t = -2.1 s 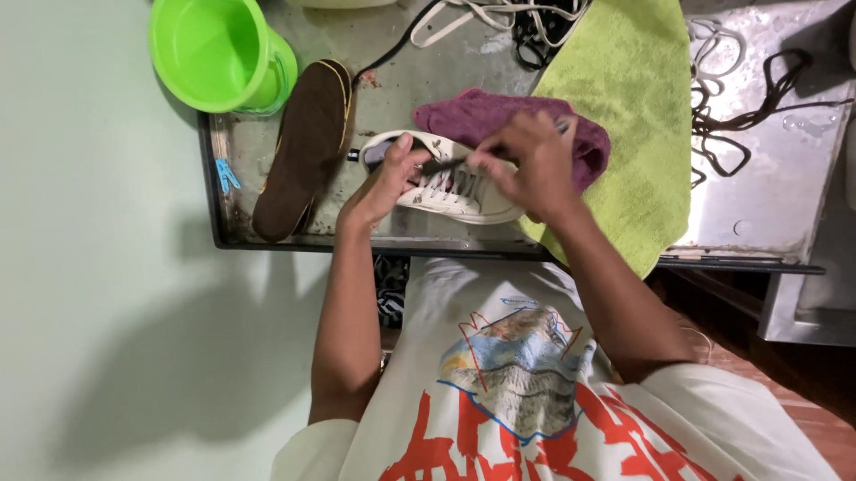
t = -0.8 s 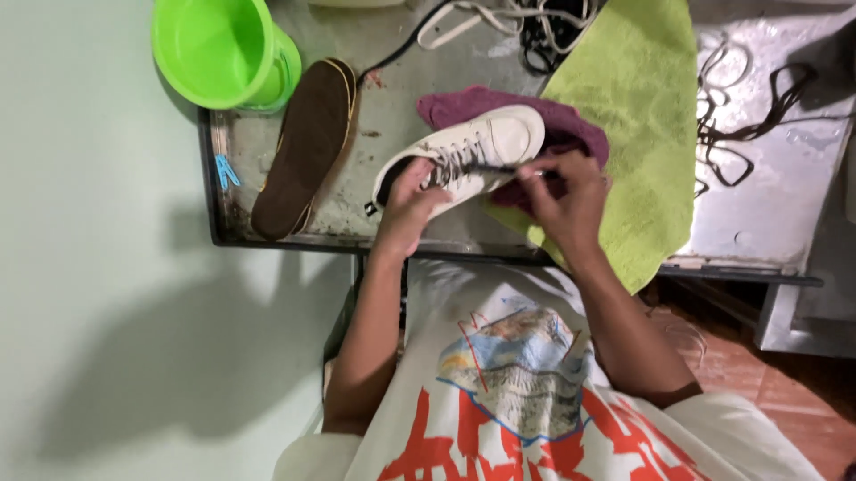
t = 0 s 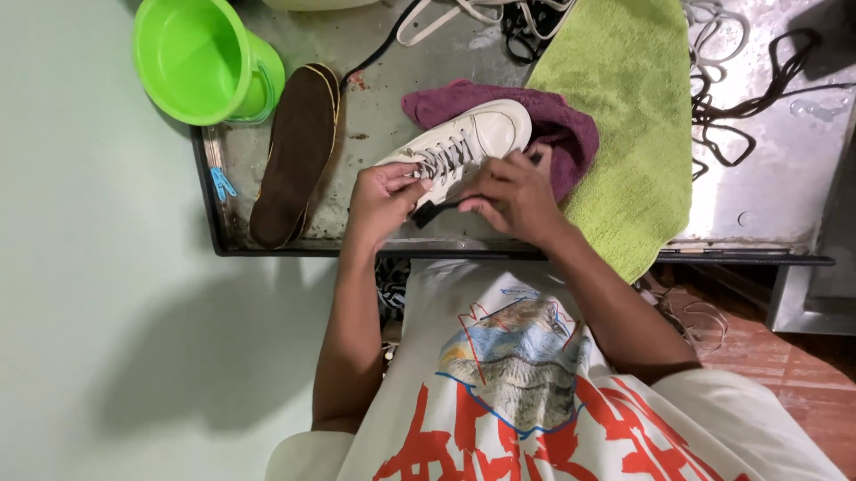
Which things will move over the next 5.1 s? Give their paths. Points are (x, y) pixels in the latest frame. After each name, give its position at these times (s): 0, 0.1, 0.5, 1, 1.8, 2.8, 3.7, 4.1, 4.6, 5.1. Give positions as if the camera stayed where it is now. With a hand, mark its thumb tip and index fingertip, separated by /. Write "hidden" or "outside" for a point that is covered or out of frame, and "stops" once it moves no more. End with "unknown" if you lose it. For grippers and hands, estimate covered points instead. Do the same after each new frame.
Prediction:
black toothbrush: (475, 195) (488, 171) (475, 180) (481, 170) (476, 178) (480, 178) (488, 173) (496, 167) (514, 160) (578, 155)
right hand: (462, 196)/(471, 188) (473, 180)/(474, 175) (464, 181)/(466, 175) (471, 172)/(476, 170) (474, 174)/(477, 176) (470, 178)/(474, 181) (478, 173)/(479, 174) (479, 174)/(481, 176) (501, 159)/(504, 161) (574, 143)/(566, 153)

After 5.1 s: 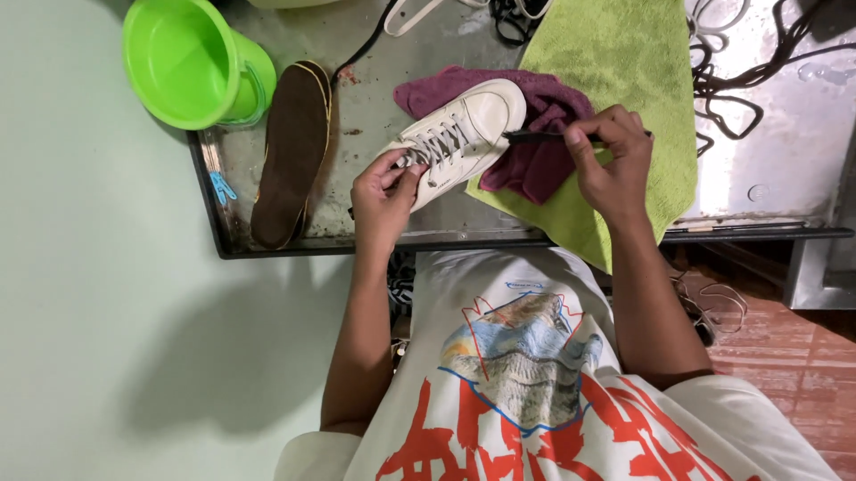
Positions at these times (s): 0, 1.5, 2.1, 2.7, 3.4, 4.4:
black toothbrush: (575, 136) (448, 179) (455, 200) (482, 214) (543, 243) (479, 86)
left hand: (417, 169)/(409, 152) (430, 205)/(403, 173) (435, 200)/(406, 193) (439, 194)/(403, 197) (429, 186)/(399, 191) (458, 164)/(443, 154)
right hand: (570, 125)/(563, 135) (439, 192)/(440, 178) (447, 181)/(447, 183) (478, 197)/(479, 199) (538, 218)/(538, 217) (486, 112)/(487, 115)

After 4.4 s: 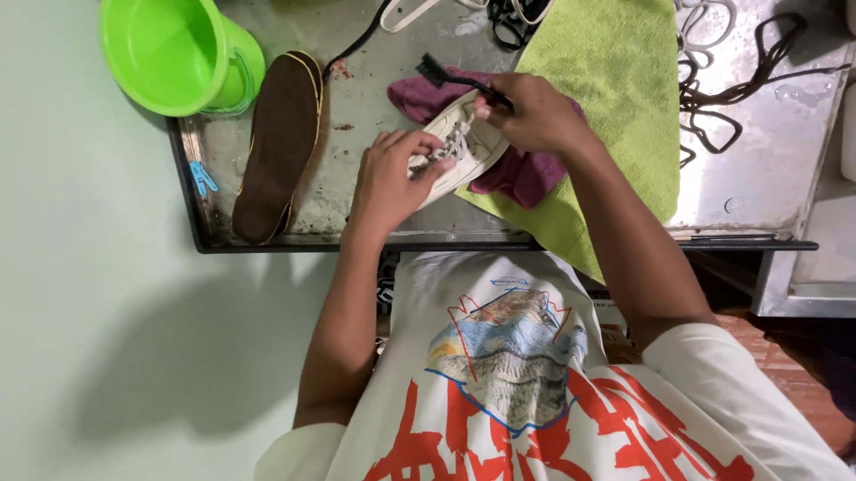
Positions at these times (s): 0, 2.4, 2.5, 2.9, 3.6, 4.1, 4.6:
white sneaker: (452, 147) (447, 131) (440, 128) (425, 109) (437, 100) (443, 105) (445, 106)
black toothbrush: (476, 86) outside outside outside (610, 152) (502, 133) (486, 122)
left hand: (455, 162)/(439, 152) (412, 172)/(400, 135) (405, 172)/(391, 136) (399, 151)/(380, 109) (414, 155)/(399, 109) (417, 164)/(398, 120) (413, 167)/(409, 141)
right hand: (482, 112)/(483, 114) outside outside outside (604, 141)/(618, 149) (477, 138)/(506, 127) (465, 132)/(477, 122)

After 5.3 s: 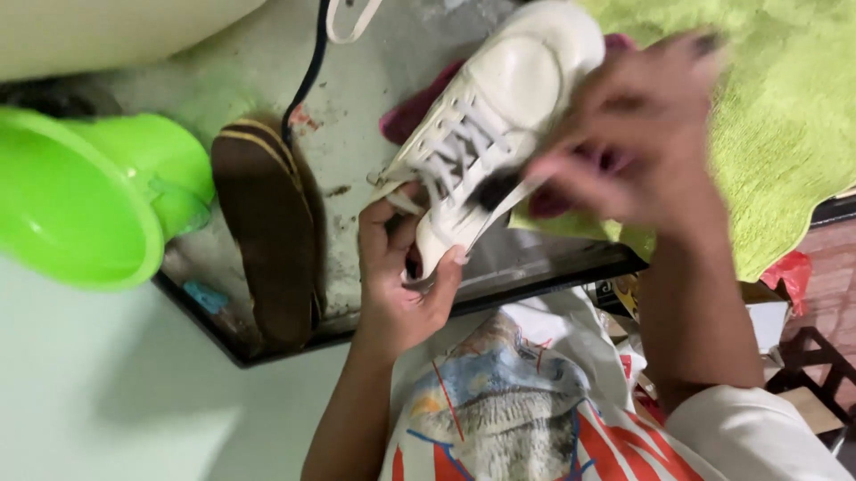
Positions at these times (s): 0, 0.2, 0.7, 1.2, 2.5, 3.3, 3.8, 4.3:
white sneaker: (477, 144) (490, 146) (501, 155) (482, 174) (526, 193) (530, 207) (523, 223) (514, 221)
black toothbrush: (568, 150) (584, 185) (686, 166) (623, 167) (699, 180) (604, 282) (604, 253) (624, 215)
left hand: (457, 258)/(422, 204) (464, 275)/(416, 218) (481, 291)/(417, 252) (483, 275)/(452, 258) (500, 315)/(429, 270) (521, 327)/(473, 272) (519, 325)/(462, 267) (504, 313)/(461, 276)
right hand: (524, 190)/(528, 162) (544, 224)/(559, 181) (626, 203)/(633, 170) (547, 201)/(578, 157) (643, 217)/(655, 187) (576, 283)/(572, 269) (568, 265)/(582, 243) (584, 228)/(599, 214)

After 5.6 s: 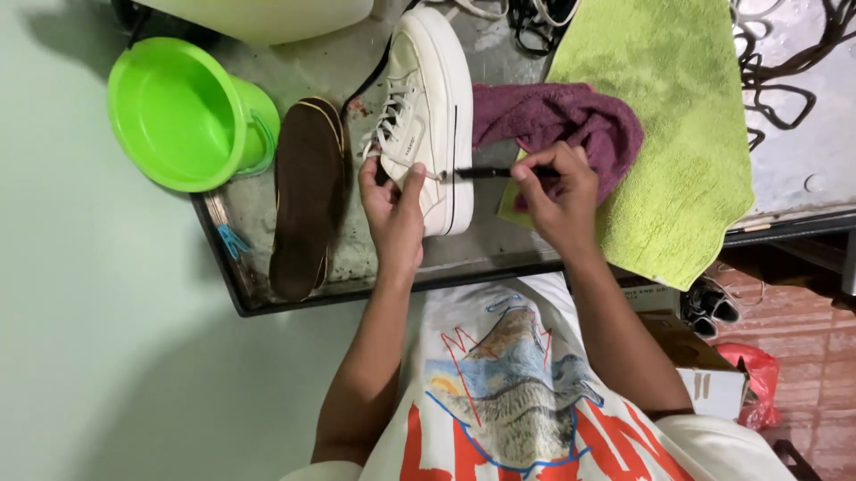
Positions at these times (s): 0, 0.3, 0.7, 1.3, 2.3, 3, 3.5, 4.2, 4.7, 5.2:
white sneaker: (428, 127) (422, 125) (427, 122) (427, 123) (432, 123) (434, 119) (438, 117) (445, 121) (455, 122) (449, 126)
black toothbrush: (515, 172) (524, 160) (504, 167) (517, 154) (510, 156) (515, 154) (524, 151) (551, 154) (498, 165) (497, 132)
left hand: (420, 163)/(378, 148) (415, 164)/(379, 147) (416, 167)/(382, 153) (424, 162)/(386, 150) (425, 165)/(390, 150) (433, 162)/(395, 147) (435, 162)/(397, 147) (420, 163)/(408, 139) (421, 180)/(421, 140) (450, 188)/(436, 154)
right hand: (513, 167)/(520, 167) (509, 162)/(521, 161) (491, 163)/(505, 162) (502, 149)/(514, 147) (507, 150)/(519, 146) (506, 149)/(518, 146) (507, 153)/(519, 146) (522, 167)/(537, 137) (478, 162)/(478, 156) (476, 143)/(470, 131)

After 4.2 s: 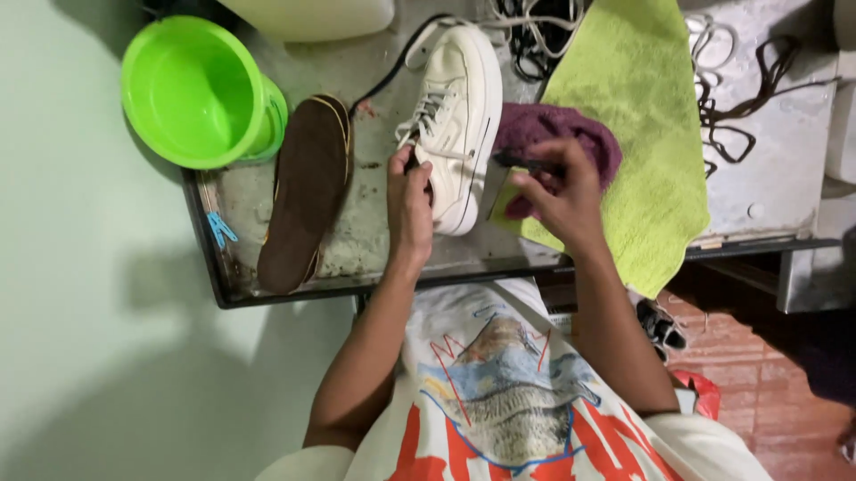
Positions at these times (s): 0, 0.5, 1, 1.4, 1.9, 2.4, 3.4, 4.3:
white sneaker: (452, 131) (462, 133) (457, 134) (460, 138) (463, 138) (465, 139) (468, 145) (467, 132)
black toothbrush: (546, 168) (498, 175) (504, 141) (504, 153) (514, 159) (579, 127) outside (568, 149)
left hand: (427, 166)/(414, 146) (428, 182)/(428, 147) (454, 190)/(441, 160) (453, 168)/(437, 163) (459, 171)/(437, 165) (462, 166)/(440, 188) (457, 171)/(439, 209) (454, 156)/(458, 180)
right hand: (520, 178)/(534, 152) (479, 171)/(480, 165) (484, 150)/(479, 138) (487, 166)/(491, 122) (504, 166)/(493, 154) (559, 151)/(563, 128) outside (572, 158)/(579, 142)

